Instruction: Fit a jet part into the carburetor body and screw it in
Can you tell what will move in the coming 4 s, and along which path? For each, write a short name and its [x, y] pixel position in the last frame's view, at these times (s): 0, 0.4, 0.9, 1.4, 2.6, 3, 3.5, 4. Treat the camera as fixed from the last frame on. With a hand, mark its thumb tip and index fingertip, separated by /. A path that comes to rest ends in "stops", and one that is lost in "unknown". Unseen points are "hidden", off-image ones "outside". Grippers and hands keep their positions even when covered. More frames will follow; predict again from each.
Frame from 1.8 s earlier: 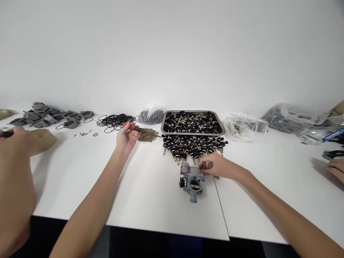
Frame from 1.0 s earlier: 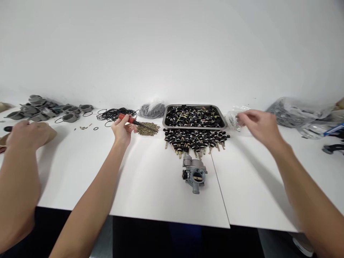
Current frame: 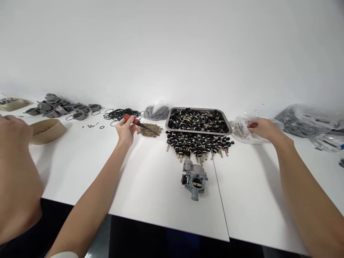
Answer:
small round brass plate: hidden hidden [246, 114] [240, 117] [219, 143] [201, 180] [198, 181] [198, 182]
left hand: [136, 116]/[135, 119] [138, 117]/[136, 120] [136, 116]/[135, 119] [131, 115]/[133, 117] [132, 115]/[133, 117] [125, 113]/[131, 115] [125, 112]/[131, 114] [134, 110]/[139, 115]
right hand: [249, 129]/[248, 129] [245, 120]/[247, 120] [244, 113]/[243, 113] [241, 117]/[237, 116] [217, 143]/[215, 142] [202, 176]/[206, 178] [198, 178]/[205, 182] [198, 171]/[194, 163]

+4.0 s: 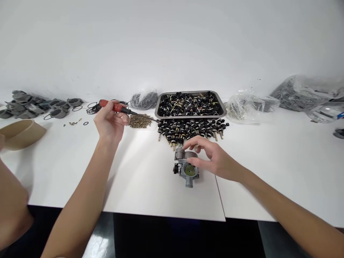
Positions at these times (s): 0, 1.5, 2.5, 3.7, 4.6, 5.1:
red-handled screwdriver: [119, 108] [174, 102] [181, 97] [203, 125] [203, 126] [214, 130]
left hand: [110, 99]/[117, 104] [178, 97]/[185, 102] [193, 87]/[202, 93] [219, 130]/[214, 133] [237, 131]/[224, 143] [237, 155]/[225, 146]
right hand: [189, 159]/[184, 151] [190, 147]/[192, 149] [199, 181]/[181, 149] [185, 182]/[174, 167] stops

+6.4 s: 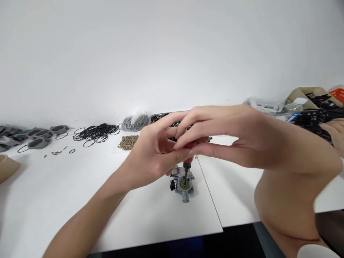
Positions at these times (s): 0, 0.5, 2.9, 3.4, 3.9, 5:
red-handled screwdriver: [189, 155] [194, 149] [193, 155] [189, 156] [189, 159] [188, 161]
left hand: [199, 154]/[206, 120] [209, 165]/[213, 124] [201, 168]/[212, 129] [209, 178]/[205, 139] [208, 185]/[194, 152] [206, 181]/[208, 159]
right hand: [195, 143]/[182, 151] [180, 132]/[203, 142] unknown

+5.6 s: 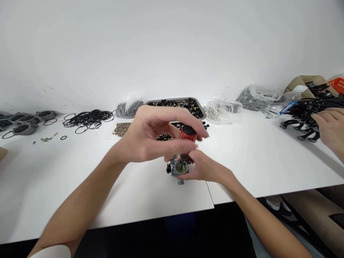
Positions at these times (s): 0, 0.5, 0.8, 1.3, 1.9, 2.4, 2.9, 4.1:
red-handled screwdriver: [187, 140] [191, 142] [200, 149] [191, 142] [189, 139] [189, 139] [191, 138] [149, 103]
gray metal carburetor body: [179, 168] [179, 168] [178, 175] [182, 169] [183, 166] [183, 167] [205, 165] hidden
left hand: [197, 147]/[204, 138] [201, 155]/[204, 136] [212, 164]/[225, 152] [212, 163]/[202, 137] [203, 153]/[187, 133] [200, 149]/[191, 133] [212, 156]/[203, 129] [162, 102]/[159, 74]
right hand: [178, 178]/[176, 161] [180, 176]/[178, 163] [189, 166]/[190, 162] [170, 177]/[170, 165] [177, 178]/[176, 162] [178, 178]/[177, 163] [199, 166]/[196, 158] unknown

